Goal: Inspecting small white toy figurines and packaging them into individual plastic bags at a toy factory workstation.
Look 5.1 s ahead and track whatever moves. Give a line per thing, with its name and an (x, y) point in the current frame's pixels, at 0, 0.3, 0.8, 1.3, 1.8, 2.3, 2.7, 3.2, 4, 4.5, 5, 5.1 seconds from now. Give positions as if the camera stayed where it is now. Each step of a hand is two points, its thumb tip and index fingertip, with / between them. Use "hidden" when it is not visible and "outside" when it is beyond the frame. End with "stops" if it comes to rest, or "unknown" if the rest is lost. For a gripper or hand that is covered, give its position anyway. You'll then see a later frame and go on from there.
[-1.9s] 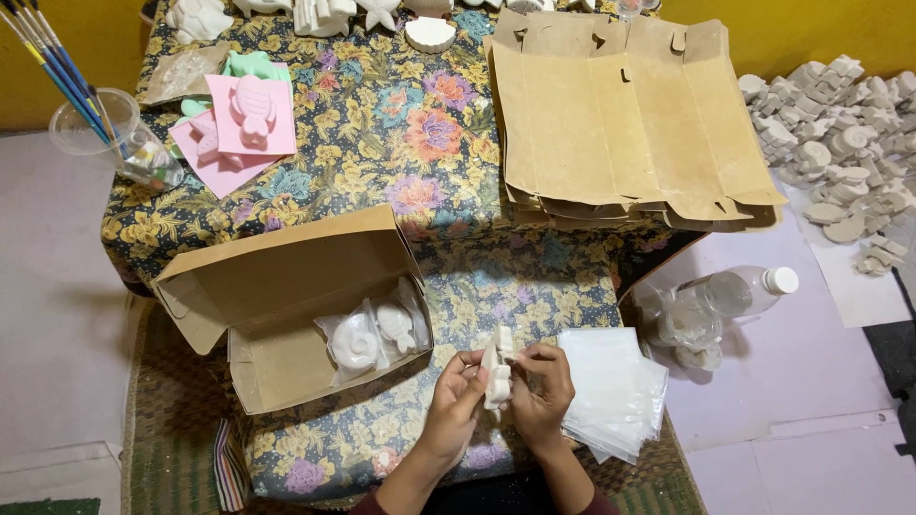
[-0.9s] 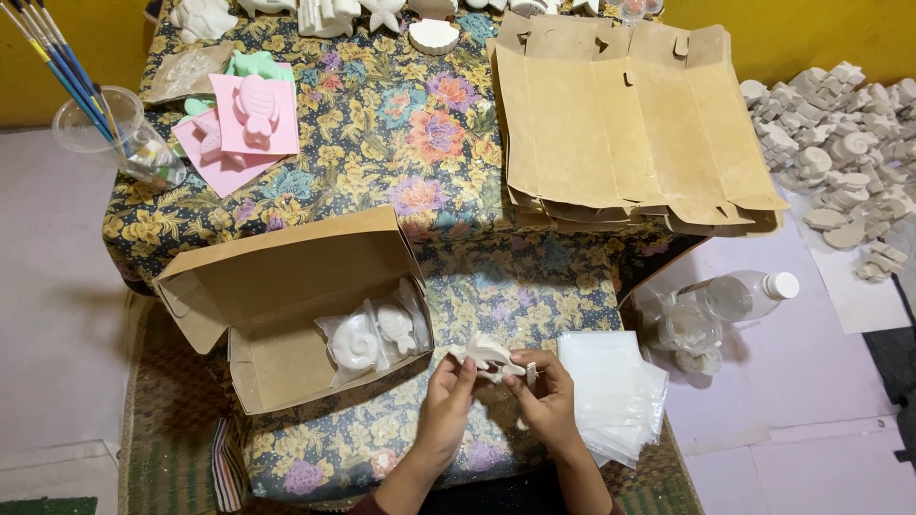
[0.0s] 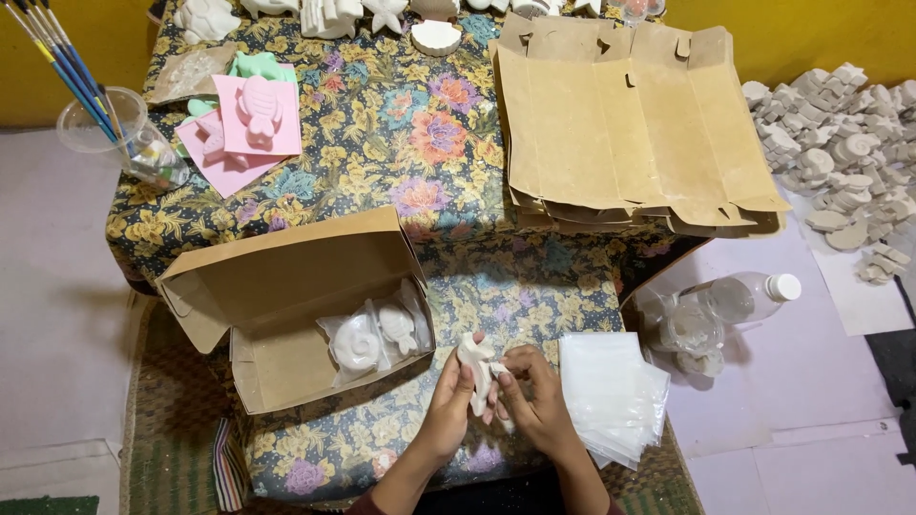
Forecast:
small thin scraping tool: (502, 369) (502, 367) (504, 368) (504, 363) (511, 359) (521, 365) (541, 363) (506, 372) (506, 359) stops
left hand: (466, 363)/(485, 330) (470, 364)/(485, 329) (467, 361)/(490, 333) (478, 365)/(492, 335) (484, 368)/(499, 344) (483, 370)/(486, 345) (474, 355)/(483, 356) (465, 350)/(491, 360) (473, 357)/(501, 373) (474, 355)/(505, 371) (472, 356)/(505, 358) (474, 357)/(503, 378)
right hand: (501, 375)/(500, 368) (499, 375)/(499, 368) (506, 373)/(502, 368) (503, 367)/(504, 366) (509, 363)/(511, 360) (515, 367)/(513, 362) (541, 382)/(527, 341) (506, 373)/(512, 380) (507, 359)/(510, 370) (500, 362)/(503, 355) (511, 356)/(512, 350) (508, 357)/(507, 350)

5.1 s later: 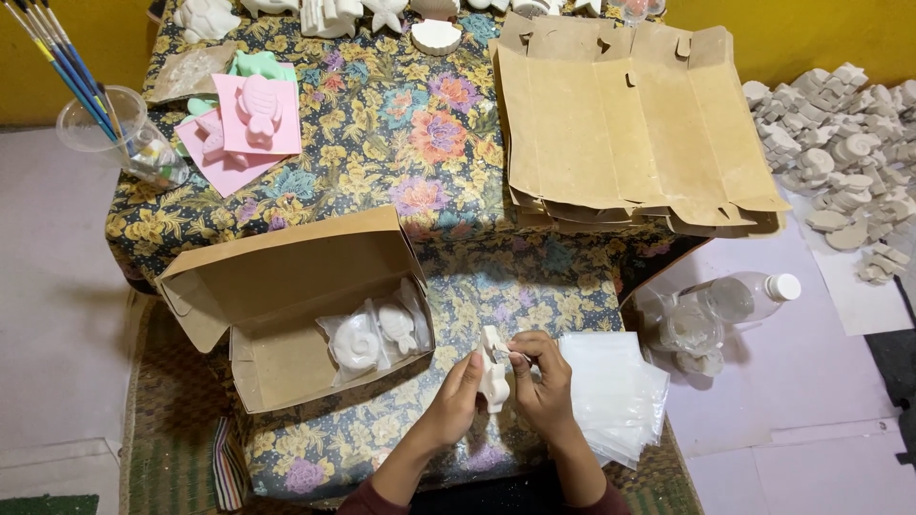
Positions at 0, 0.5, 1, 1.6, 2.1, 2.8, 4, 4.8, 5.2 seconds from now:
white plaster dolphin figurine: (494, 372) (493, 377) (491, 374) (483, 335) (489, 337) (494, 344) (495, 344) (488, 336) (488, 343)
small thin scraping tool: (508, 353) (511, 348) (518, 357) (528, 324) (490, 359) (514, 332) (517, 323) (482, 356) (514, 320)
left hand: (474, 355)/(503, 377) (476, 358)/(496, 384) (478, 355)/(493, 384) (485, 355)/(478, 349) (481, 367)/(473, 345) (478, 371)/(478, 345) (486, 366)/(478, 346) (476, 367)/(470, 341) (489, 368)/(471, 355)
right hand: (508, 355)/(507, 349) (511, 351)/(508, 347) (510, 364)/(511, 315) (527, 340)/(520, 308) (498, 368)/(494, 360) (517, 344)/(517, 336) (519, 338)/(520, 325) (490, 374)/(488, 359) (515, 334)/(516, 321)

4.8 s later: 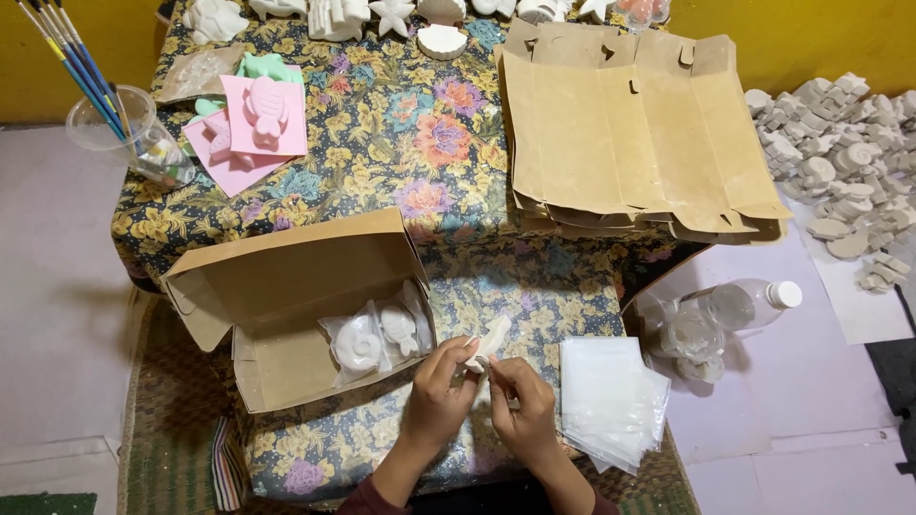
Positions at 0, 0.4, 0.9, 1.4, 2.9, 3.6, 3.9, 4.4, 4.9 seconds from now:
white plaster dolphin figurine: (490, 342) (490, 349) (496, 349) (493, 356) (496, 368) stops
small thin scraping tool: (484, 362) (516, 327) (529, 348) (524, 359) hidden (499, 360) (503, 359) (518, 347) (520, 353)
left hand: (478, 373)/(472, 347) (491, 374)/(472, 360) (487, 361)/(489, 355) (473, 339)/(493, 349) (479, 350)/(498, 372) (477, 349)/(496, 370) (473, 346)/(501, 358) stops
right hand: (492, 380)/(489, 365) (516, 340)/(518, 327) (515, 356)/(506, 359) (499, 362)/(495, 348) (513, 372)/(517, 382) (500, 365)/(503, 368) (503, 364)/(504, 362) (518, 358)/(518, 347) (520, 365)/(514, 354)

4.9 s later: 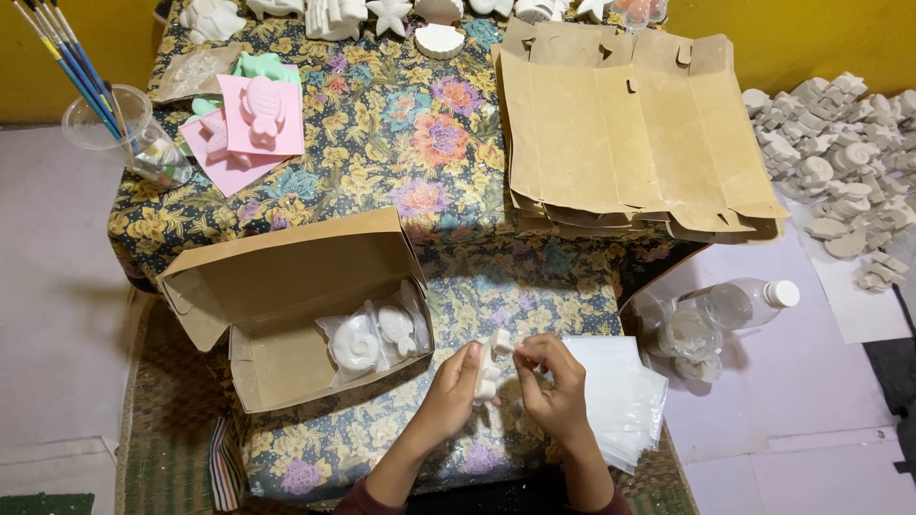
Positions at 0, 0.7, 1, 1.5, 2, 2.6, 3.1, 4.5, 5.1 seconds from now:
white plaster dolphin figurine: (492, 366) (496, 364) (495, 350) (484, 358) (496, 372) (484, 360) (488, 369) (475, 351) (487, 368)
small thin scraping tool: (520, 353) (534, 372) (535, 395) (501, 381) (509, 364) (514, 350) (502, 363) (528, 391) (503, 364)
left hand: (475, 348)/(498, 362) (477, 345)/(491, 339) (478, 348)/(504, 342) (478, 353)/(491, 346) (490, 367)/(503, 358) (472, 350)/(493, 365) (479, 354)/(496, 374) (462, 343)/(482, 339) (467, 346)/(494, 371)
right hand: (520, 365)/(514, 354) (504, 378)/(512, 364) (505, 380)/(505, 369) (509, 383)/(512, 382) (515, 369)/(517, 370) (522, 359)/(519, 353) (511, 371)/(509, 368) (497, 408)/(502, 361) (505, 365)/(514, 370)

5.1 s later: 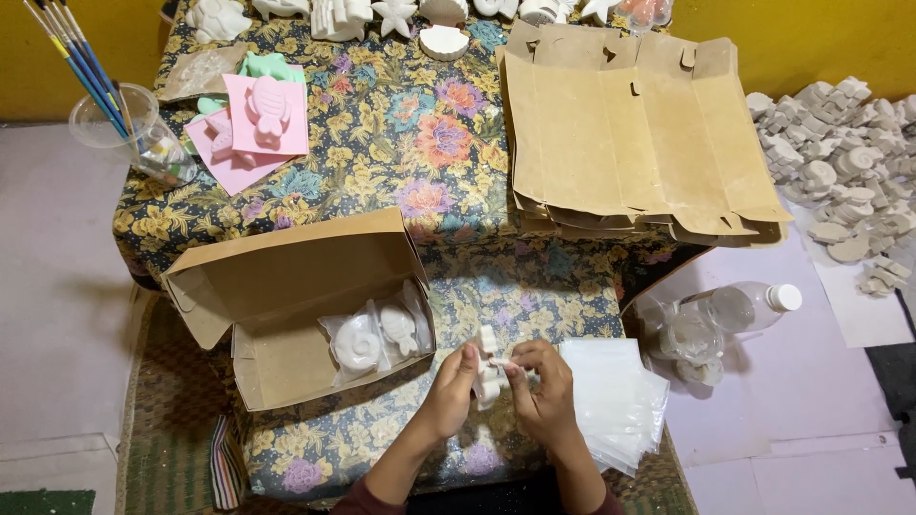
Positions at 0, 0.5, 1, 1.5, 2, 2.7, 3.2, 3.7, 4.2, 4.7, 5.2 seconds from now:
white plaster dolphin figurine: (487, 368) (491, 373) (493, 373) (495, 375) (497, 380) (476, 347) (492, 361) (490, 362) (484, 354) (485, 363) (491, 369)
small thin scraping tool: (502, 363) (500, 361) (500, 363) (513, 360) (535, 358) (516, 382) (503, 351) (502, 353) (495, 370) (527, 350) (506, 361)
left hand: (467, 346)/(493, 370) (473, 346)/(501, 371) (476, 345)/(506, 371) (481, 347)/(501, 378) (489, 351)/(507, 347) (460, 333)/(494, 359) (471, 346)/(505, 369) (473, 342)/(501, 331) (464, 340)/(496, 333) (472, 347)/(497, 378) (472, 351)/(494, 384)
right hand: (505, 364)/(513, 370) (501, 366)/(508, 358) (503, 368)/(509, 362) (514, 362)/(518, 364) (500, 375)/(503, 352) (512, 385)/(503, 362) (515, 361)/(517, 358) (509, 362)/(513, 363) (503, 377)/(505, 376) (528, 358)/(533, 352) (514, 370)/(510, 368)

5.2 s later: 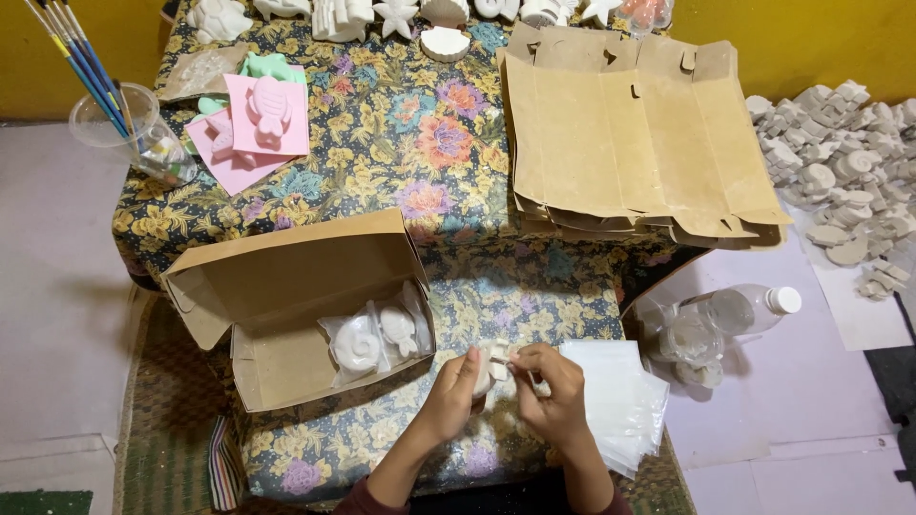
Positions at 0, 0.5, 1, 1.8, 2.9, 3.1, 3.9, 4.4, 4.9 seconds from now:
white plaster dolphin figurine: (491, 369) (493, 377) (473, 355) (489, 375) (475, 368) stops
small thin scraping tool: (505, 360) (532, 363) (500, 397) (502, 377) (486, 385) (482, 390) (486, 370) (490, 359) (483, 364)
left hand: (472, 351)/(493, 384) (476, 351)/(495, 371) (453, 339)/(489, 359) (473, 351)/(504, 376) (457, 340)/(517, 350) (470, 343)/(505, 358) (468, 337)/(509, 359) (463, 335)/(507, 350) (464, 333)/(499, 315)
right hand: (514, 370)/(509, 368) (511, 363)/(506, 353) (499, 396)/(505, 377) (505, 375)/(511, 382) (491, 393)/(490, 390) (489, 405)/(482, 387) (489, 379)/(490, 369) (499, 377)/(497, 365) (494, 381)/(492, 372)

